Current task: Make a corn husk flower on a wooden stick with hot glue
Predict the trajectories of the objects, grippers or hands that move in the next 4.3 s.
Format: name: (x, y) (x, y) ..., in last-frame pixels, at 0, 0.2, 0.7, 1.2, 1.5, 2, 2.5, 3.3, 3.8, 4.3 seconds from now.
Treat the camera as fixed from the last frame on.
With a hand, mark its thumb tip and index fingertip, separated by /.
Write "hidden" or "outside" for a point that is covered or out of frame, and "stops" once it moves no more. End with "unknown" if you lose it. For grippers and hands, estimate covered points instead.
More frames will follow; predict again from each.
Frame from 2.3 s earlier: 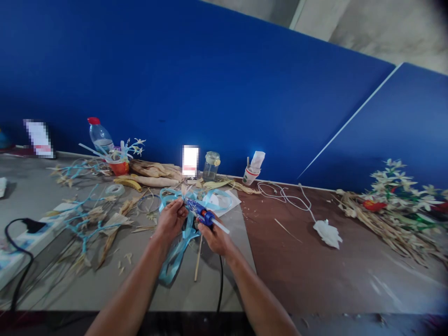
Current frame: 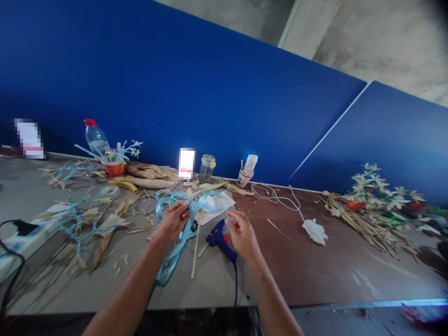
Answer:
corn husk flower on a stem: (190, 196) (190, 196) (192, 198) (196, 198) (197, 198) (193, 200) (192, 202) (190, 201) (191, 204) (192, 205)
long light blue ribbon: (174, 251) (173, 252) (177, 249) (178, 249) (179, 249) (194, 248) stops
left hand: (189, 204)/(186, 206) (190, 204)/(188, 206) (193, 205)/(192, 205) (195, 206)/(192, 204) (196, 207)/(195, 202) (193, 206)/(194, 207) (194, 208)/(195, 212) stops
right hand: (224, 222)/(223, 214) (203, 207)/(200, 203) (195, 206)/(195, 207) (194, 206)/(194, 209) (198, 205)/(197, 209) (194, 210)/(193, 214) (192, 213)/(191, 216) (195, 213)/(194, 214) (196, 214)/(195, 218) (197, 216)/(192, 215)

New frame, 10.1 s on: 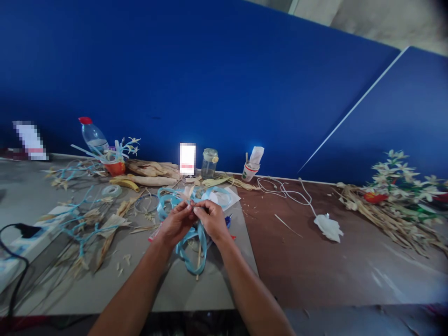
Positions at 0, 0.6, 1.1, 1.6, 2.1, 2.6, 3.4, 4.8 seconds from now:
corn husk flower on a stem: (190, 196) (191, 195) (192, 194) (192, 194) (201, 200) stops
left hand: (193, 207)/(193, 205) (196, 205)/(194, 206) (195, 206)/(195, 207) (195, 206)/(194, 209) (201, 214)/(198, 215) (201, 216)/(199, 218) (201, 215)/(200, 218) (204, 218)/(200, 220)
right hand: (196, 209)/(194, 209) (198, 208)/(196, 211) (198, 209)/(196, 210) (206, 199)/(201, 203) (200, 208)/(203, 209) (198, 209)/(200, 211) stops

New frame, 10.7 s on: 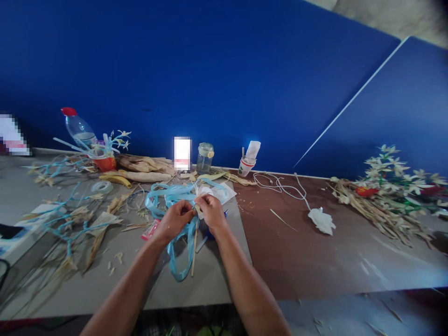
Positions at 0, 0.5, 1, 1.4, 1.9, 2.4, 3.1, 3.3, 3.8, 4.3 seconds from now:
corn husk flower on a stem: (197, 193) (196, 194) (194, 195) (195, 198) (197, 198) (201, 194) (200, 195) (200, 194) (195, 199) (193, 203)
right hand: (196, 197)/(198, 205) (195, 197)/(198, 205) (194, 200)/(195, 203) (194, 200)/(198, 204) (188, 202)/(196, 207) (195, 201)/(197, 205) (193, 200)/(199, 206) (192, 201)/(199, 206) (190, 207)/(194, 206) (191, 203)/(196, 206)

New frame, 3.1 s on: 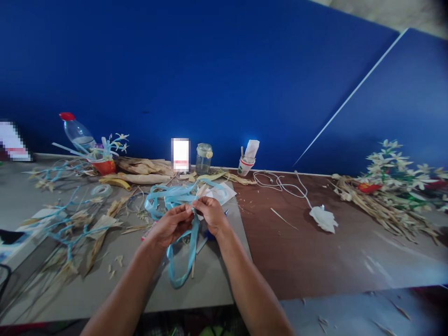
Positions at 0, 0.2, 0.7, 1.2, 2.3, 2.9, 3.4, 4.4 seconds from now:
corn husk flower on a stem: (199, 196) (199, 194) (193, 200) (192, 205) (185, 198) (183, 197) (184, 198) (177, 200)
left hand: (194, 211)/(189, 215) (193, 212)/(189, 215) (195, 210)/(188, 213) (194, 209)/(191, 208) (186, 208)/(187, 206) (187, 207)/(184, 205) (183, 208)/(187, 204) (181, 204)/(182, 205)
right hand: (191, 201)/(198, 207) (191, 202)/(198, 207) (188, 209)/(193, 207) (190, 204)/(195, 207) (183, 214)/(188, 215) (186, 209)/(184, 212) (182, 214)/(186, 215) (182, 212)/(184, 214)

